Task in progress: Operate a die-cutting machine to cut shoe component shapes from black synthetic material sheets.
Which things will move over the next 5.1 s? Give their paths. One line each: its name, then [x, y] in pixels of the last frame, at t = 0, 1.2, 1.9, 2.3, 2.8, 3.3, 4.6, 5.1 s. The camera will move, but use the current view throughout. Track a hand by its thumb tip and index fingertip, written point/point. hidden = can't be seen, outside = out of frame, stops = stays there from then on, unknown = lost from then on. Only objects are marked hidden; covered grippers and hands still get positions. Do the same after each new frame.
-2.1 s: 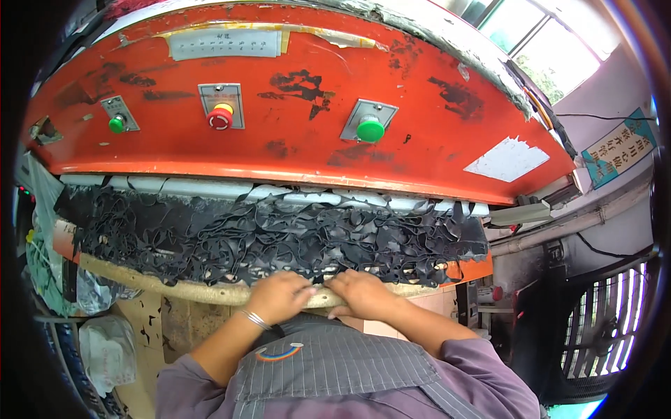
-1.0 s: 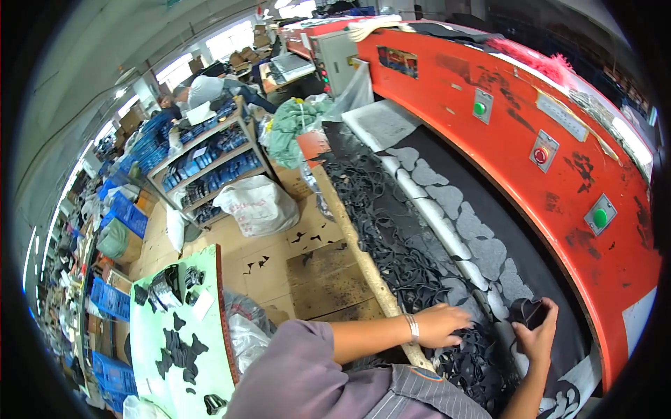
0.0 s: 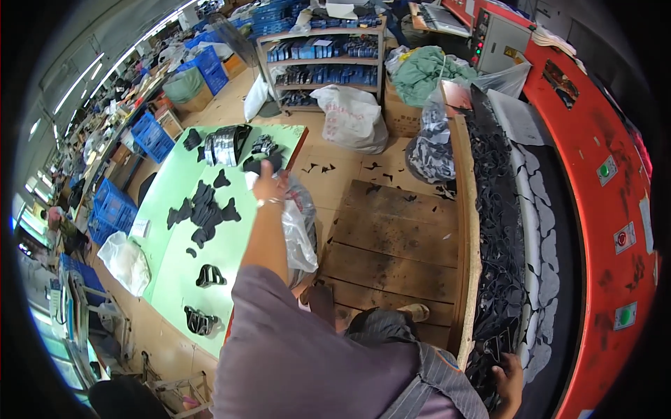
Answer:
large steel cutting die: [497, 358] [535, 358] [534, 360] [529, 361] hidden hidden [553, 338] [513, 279]
small curved steel cutting die: hidden hidden [478, 417] [478, 417] hidden hidden [543, 378] [526, 382]
sliding press table with wooden edge: [503, 246] [503, 246] [503, 246] [503, 246] [503, 246] [504, 291] [469, 293] [469, 293]
left hand: [273, 161]/[279, 172] [527, 336]/[546, 320] [525, 339]/[547, 325] [557, 264]/[563, 259] [571, 134]/[563, 139] [482, 294]/[483, 293] [527, 338]/[558, 327] [481, 277]/[511, 263]
right hand: [497, 371]/[502, 362] [514, 356]/[526, 369] [516, 357]/[520, 369] [499, 369]/[509, 385] [595, 299]/[598, 313] [460, 311]/[475, 313] [524, 380]/[536, 381] [509, 386]/[525, 384]

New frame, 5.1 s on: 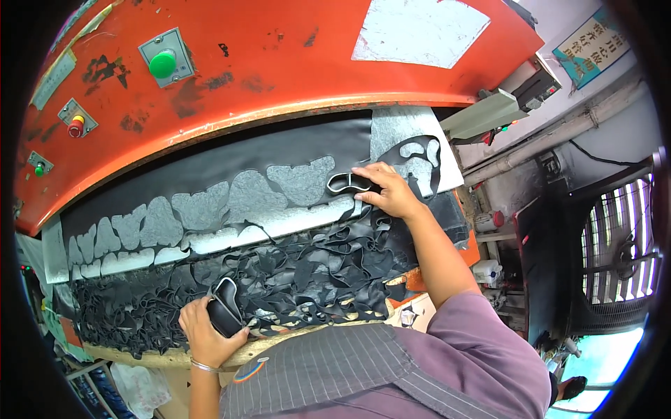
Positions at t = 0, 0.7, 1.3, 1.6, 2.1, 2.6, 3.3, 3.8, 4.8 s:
small curved steel cutting die: [351, 183] [344, 208] [345, 198] [346, 195] [347, 191] [349, 169] [358, 171] [352, 200] hidden
sliding press table with wooden edge: [257, 257] [257, 257] [241, 252] [242, 251] [258, 249] [260, 258] [253, 255] [222, 293] [273, 251]
left hand: [241, 332]/[207, 299] [74, 251]/[60, 252] [192, 337]/[191, 338] [204, 338]/[202, 340] [210, 333]/[201, 344] [206, 335]/[200, 348] [210, 334]/[204, 346] [85, 264]/[77, 255] [211, 342]/[208, 343]
right hand: [358, 200]/[354, 171] [233, 216]/[244, 167] [293, 342]/[292, 320] [301, 332]/[297, 318] [356, 202]/[363, 179] [356, 184]/[357, 156] [365, 184]/[369, 162] [256, 218]/[262, 172] [290, 333]/[284, 315]

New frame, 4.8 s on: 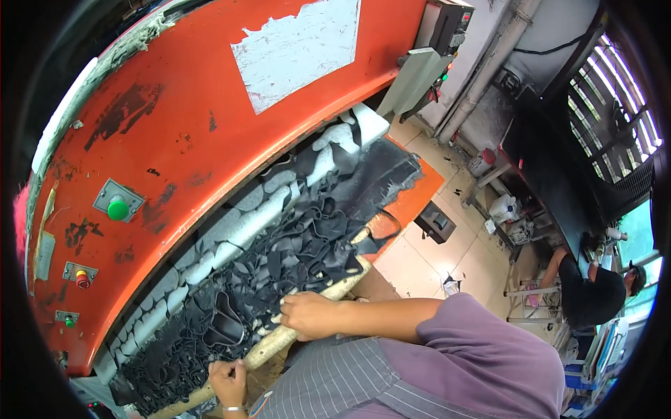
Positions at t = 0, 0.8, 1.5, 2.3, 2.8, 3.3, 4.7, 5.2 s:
small curved steel cutting die: hidden [325, 178] [309, 158] [300, 176] [302, 174] [292, 168] [280, 174] [274, 194]
sliding press table with wooden edge: [257, 267] [266, 252] stops
left hand: [240, 365]/[238, 367] [301, 222]/[290, 212] [299, 219]/[289, 212] [297, 221]/[287, 210] [297, 217]/[288, 204] [298, 219]/[288, 205] [278, 204]/[270, 196] [271, 211]/[269, 202]
right hand: [301, 335]/[290, 320] [321, 189]/[316, 165] [304, 163]/[307, 143] [305, 188]/[299, 156] [307, 185]/[313, 157] [305, 174]/[297, 154] [292, 182]/[279, 168] [282, 202]/[276, 194]

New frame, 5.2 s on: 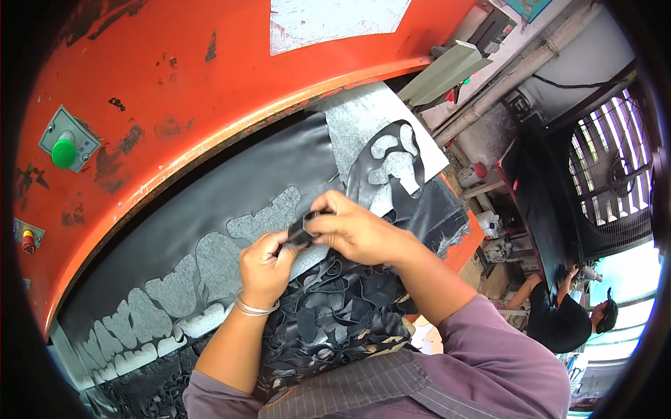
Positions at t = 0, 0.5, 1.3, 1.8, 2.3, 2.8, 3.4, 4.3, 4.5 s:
small curved steel cutting die: [306, 227] [320, 193] [318, 189] [314, 186] [313, 181] [316, 182] [315, 197] hidden hidden
small black cut pieces: [295, 237] [300, 249] [297, 243] [290, 241] [289, 244] [293, 242] [203, 249] [263, 408] [285, 389]
sliding press table with wooden edge: [288, 293] [288, 293] [288, 293] [288, 293] [288, 293] [288, 293] [288, 293] [246, 340] [249, 336]
left hand: [294, 244]/[292, 231] [308, 255]/[298, 244] [305, 253]/[296, 243] [298, 247]/[289, 238] [300, 248]/[293, 240] [300, 247]/[293, 237] [203, 255]/[207, 242] [252, 410]/[252, 404] [288, 396]/[286, 388]
right hand: [319, 242]/[312, 231] [337, 206]/[335, 165] [335, 199]/[344, 174] [333, 196]/[343, 165] [335, 189]/[345, 160] [335, 189]/[344, 163] [347, 200]/[371, 155] [330, 385]/[319, 366] [339, 372]/[328, 361]

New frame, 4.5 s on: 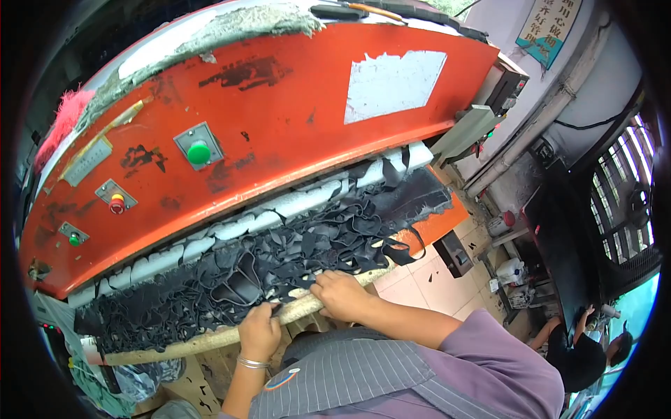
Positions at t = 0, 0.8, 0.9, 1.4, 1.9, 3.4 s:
small curved steel cutting die: hidden [342, 174] [353, 192] [369, 224] hidden hidden
small black cut pieces: [273, 309] [309, 257] [320, 238] [330, 258] [260, 372] hidden
sliding press table with wooden edge: [262, 257] [278, 243] stops
left hand: [273, 318]/[274, 309] [317, 257]/[317, 253] [328, 246]/[328, 240] [337, 256]/[331, 251] [251, 373]/[248, 369] [124, 348]/[125, 345]
right hand: [325, 313]/[318, 294] [350, 191]/[347, 177] [352, 215]/[349, 203] [375, 237]/[371, 227] [363, 188]/[363, 169] [316, 168]/[323, 162]

